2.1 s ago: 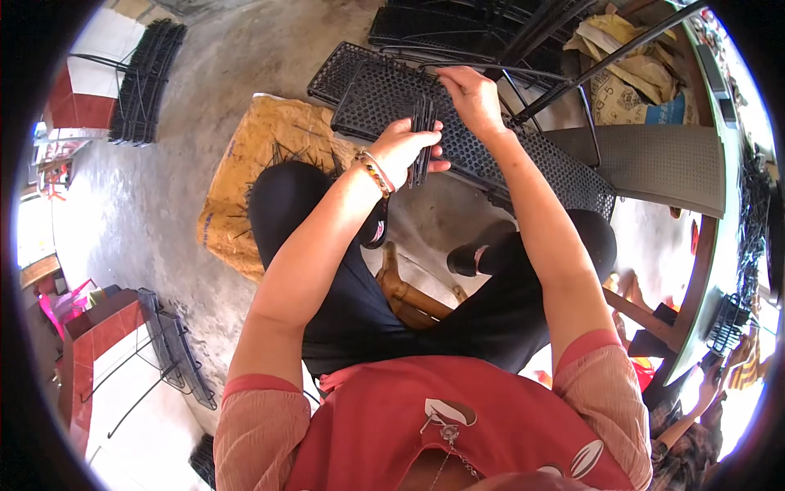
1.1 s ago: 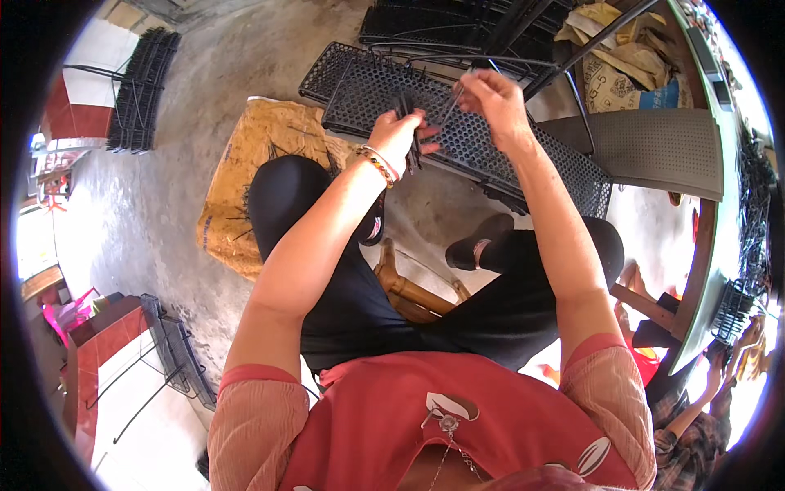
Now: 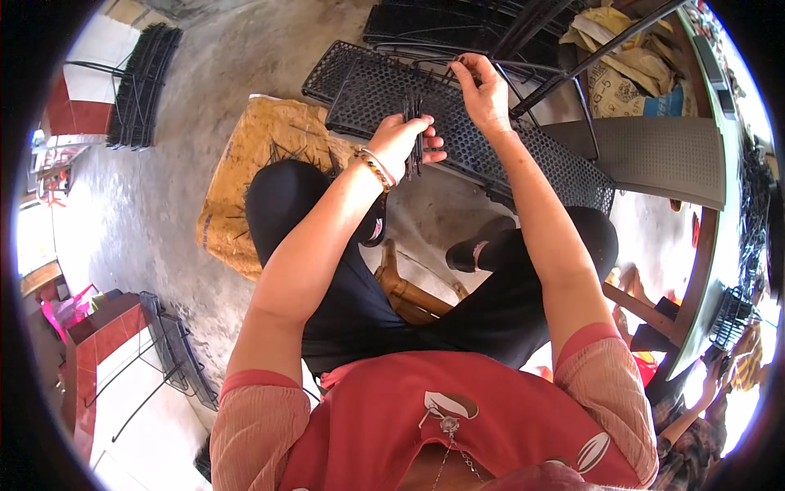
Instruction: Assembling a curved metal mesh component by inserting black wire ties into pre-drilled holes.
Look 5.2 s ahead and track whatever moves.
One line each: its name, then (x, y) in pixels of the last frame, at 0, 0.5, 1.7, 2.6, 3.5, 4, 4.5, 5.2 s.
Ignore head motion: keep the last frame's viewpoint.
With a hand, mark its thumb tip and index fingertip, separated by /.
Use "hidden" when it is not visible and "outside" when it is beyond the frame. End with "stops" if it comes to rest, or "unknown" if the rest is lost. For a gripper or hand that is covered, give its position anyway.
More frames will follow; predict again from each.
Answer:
bundle of black wire ties: (413, 135) (417, 134) (432, 135) (420, 139) (429, 139) (429, 133) (436, 143) (430, 138)
left hand: (426, 118)/(433, 122) (432, 119)/(437, 124) (447, 125)/(457, 128) (434, 122)/(440, 123) (442, 123)/(449, 128) (441, 121)/(449, 120) (449, 129)/(456, 131) (442, 124)/(448, 127)
right hand: (456, 67)/(460, 62) (450, 78)/(451, 67) (464, 110)/(457, 110) (476, 68)/(475, 63) (469, 75)/(468, 63) (452, 90)/(456, 94) (461, 111)/(456, 114) (489, 73)/(491, 68)

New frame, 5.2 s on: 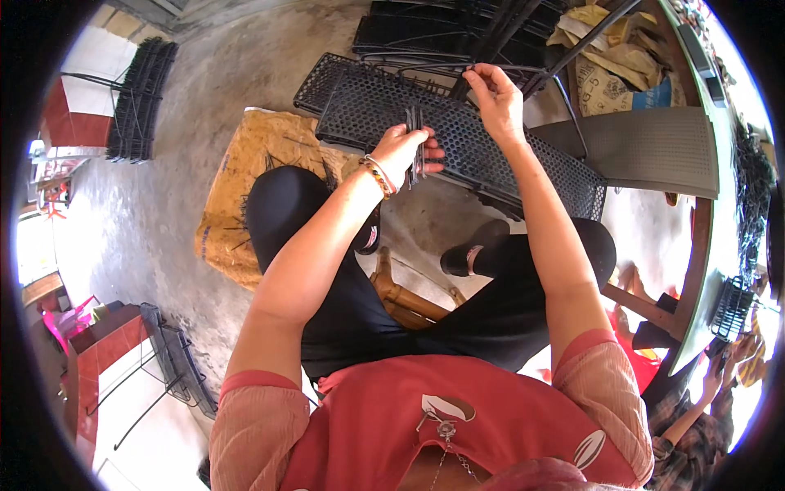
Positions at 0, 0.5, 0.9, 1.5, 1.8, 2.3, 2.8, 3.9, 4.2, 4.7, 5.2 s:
left hand: (425, 131)/(433, 133) (426, 131)/(432, 135) (432, 134)/(438, 139) (434, 138)/(440, 144) (435, 129)/(449, 133) (442, 140)/(454, 142) (436, 138)/(443, 139) unknown
right hand: (470, 77)/(472, 72) (472, 78)/(472, 74) (470, 87)/(470, 83) (461, 92)/(459, 83) (445, 113)/(443, 120) (452, 123)/(448, 129) (489, 81)/(490, 79) (476, 88)/(479, 81) (478, 87)/(481, 81) (474, 94)/(476, 87) (476, 94)/(477, 87)

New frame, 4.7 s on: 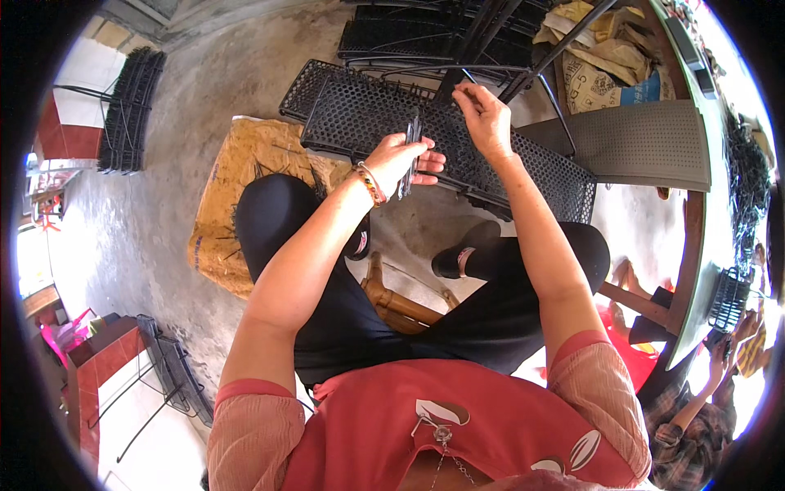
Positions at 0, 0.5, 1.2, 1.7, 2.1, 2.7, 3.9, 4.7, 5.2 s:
bundle of black wire ties: (410, 155) (410, 155) (433, 152) (430, 170) stops
black wire tie: hidden hidden hidden (471, 127) (475, 98) stops
left hand: (424, 142)/(432, 145) (425, 143)/(432, 147) (443, 147)/(453, 151) (451, 154)/(460, 159) (440, 154)/(453, 156) (443, 158)/(452, 155) (449, 164)/(452, 156) unknown
right hand: (460, 96)/(461, 88) (461, 96)/(462, 88) (464, 108)/(460, 113) (498, 102)/(490, 102) (487, 93)/(488, 87) (490, 94)/(490, 90) (481, 100)/(485, 92) stops

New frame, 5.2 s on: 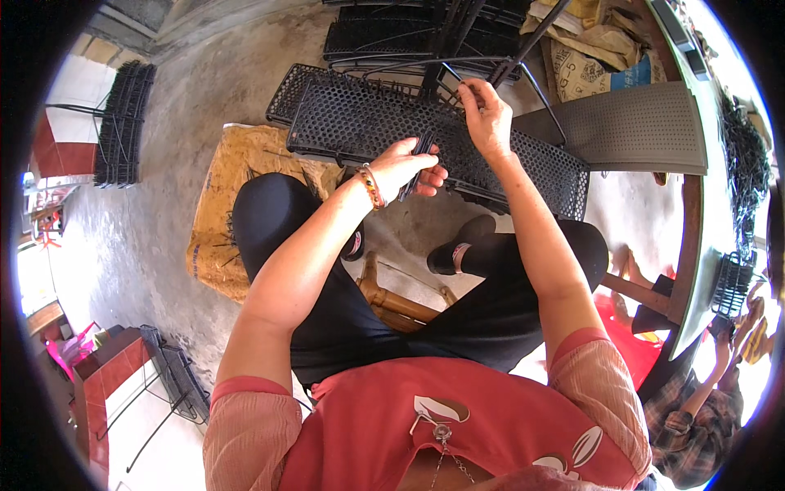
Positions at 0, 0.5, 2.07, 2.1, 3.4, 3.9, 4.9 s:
bundle of black wire ties: (417, 164) (397, 159) (422, 169) (423, 167) (424, 181) stops
left hand: (435, 155)/(437, 154) (411, 150)/(419, 151) (429, 170)/(440, 167) (430, 169)/(441, 166) (436, 176)/(446, 174) stops
right hand: (462, 91)/(466, 85) (452, 94)/(456, 89) (446, 121)/(449, 121) (441, 128)/(445, 133) (490, 89)/(490, 88) (478, 94)/(483, 90) (472, 101)/(471, 92)

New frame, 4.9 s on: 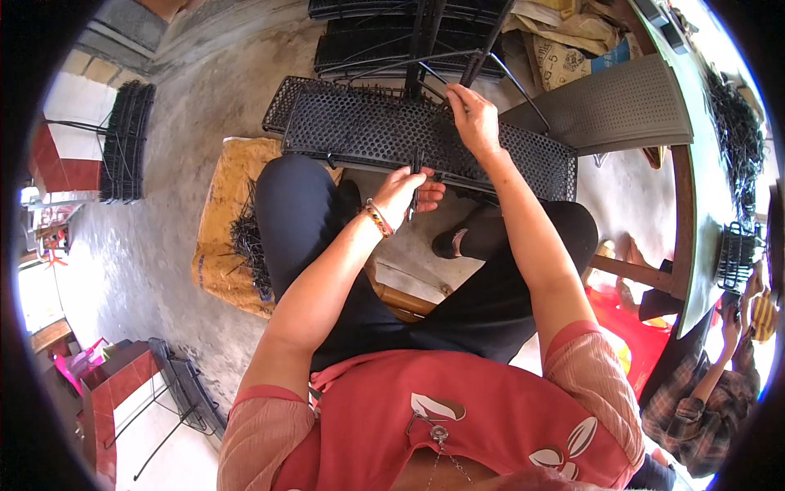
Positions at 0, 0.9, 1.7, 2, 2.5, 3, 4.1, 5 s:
bundle of black wire ties: (415, 182) (400, 170) (313, 127) (246, 119) (252, 125) (255, 121) (264, 121) (280, 115)
black wire tie: hidden hidden (336, 130) (299, 67) (297, 72) (296, 77) (295, 83) hidden
left hand: (422, 175)/(432, 173) (405, 154)/(419, 153) (322, 129)/(336, 125) (258, 109)/(269, 102) (243, 112)/(251, 103) (247, 106)/(255, 99) (256, 103)/(266, 96) (280, 98)/(299, 96)
right hand: (452, 96)/(451, 88) (406, 138)/(406, 141) (337, 94)/(334, 93) (308, 48)/(308, 42) unknown

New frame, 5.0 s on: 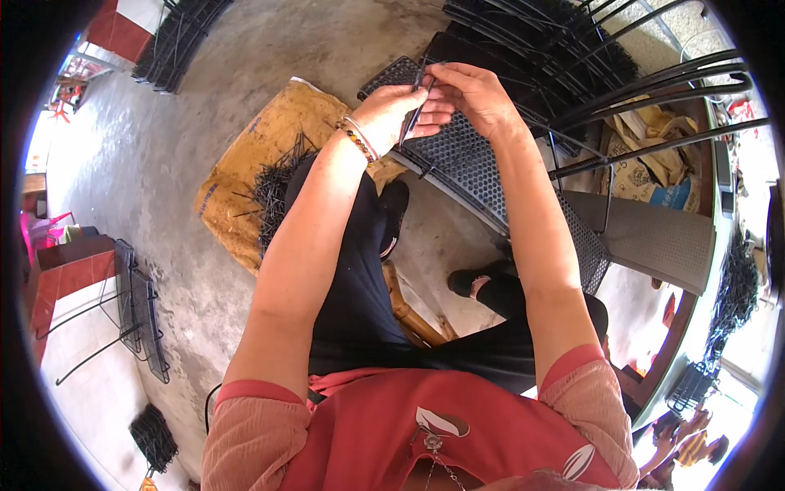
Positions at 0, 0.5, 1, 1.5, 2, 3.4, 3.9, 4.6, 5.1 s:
bundle of black wire ties: (413, 103) (382, 74) (387, 74) (390, 72) (392, 73) (412, 110) hidden hidden hidden
black wire tie: hidden (459, 79) (455, 78) (450, 80) (443, 81) hidden hidden hidden hidden
black wire tie: hidden hidden hidden hidden hidden hidden (447, 103) (470, 93) (461, 92)
left hand: (426, 88)/(441, 97) (396, 78)/(407, 80) (400, 78)/(413, 81) (401, 78)/(415, 81) (402, 79)/(417, 81) (430, 92)/(443, 103) (444, 110)/(446, 115) (426, 93)/(425, 87) (427, 94)/(427, 88)
right hand: (440, 66)/(432, 71) (483, 58)/(480, 56) (465, 75)/(469, 71) (459, 83)/(463, 74) (451, 90)/(451, 80) (450, 73)/(441, 74) (472, 83)/(465, 83) (481, 89)/(484, 88) (468, 94)/(474, 90)

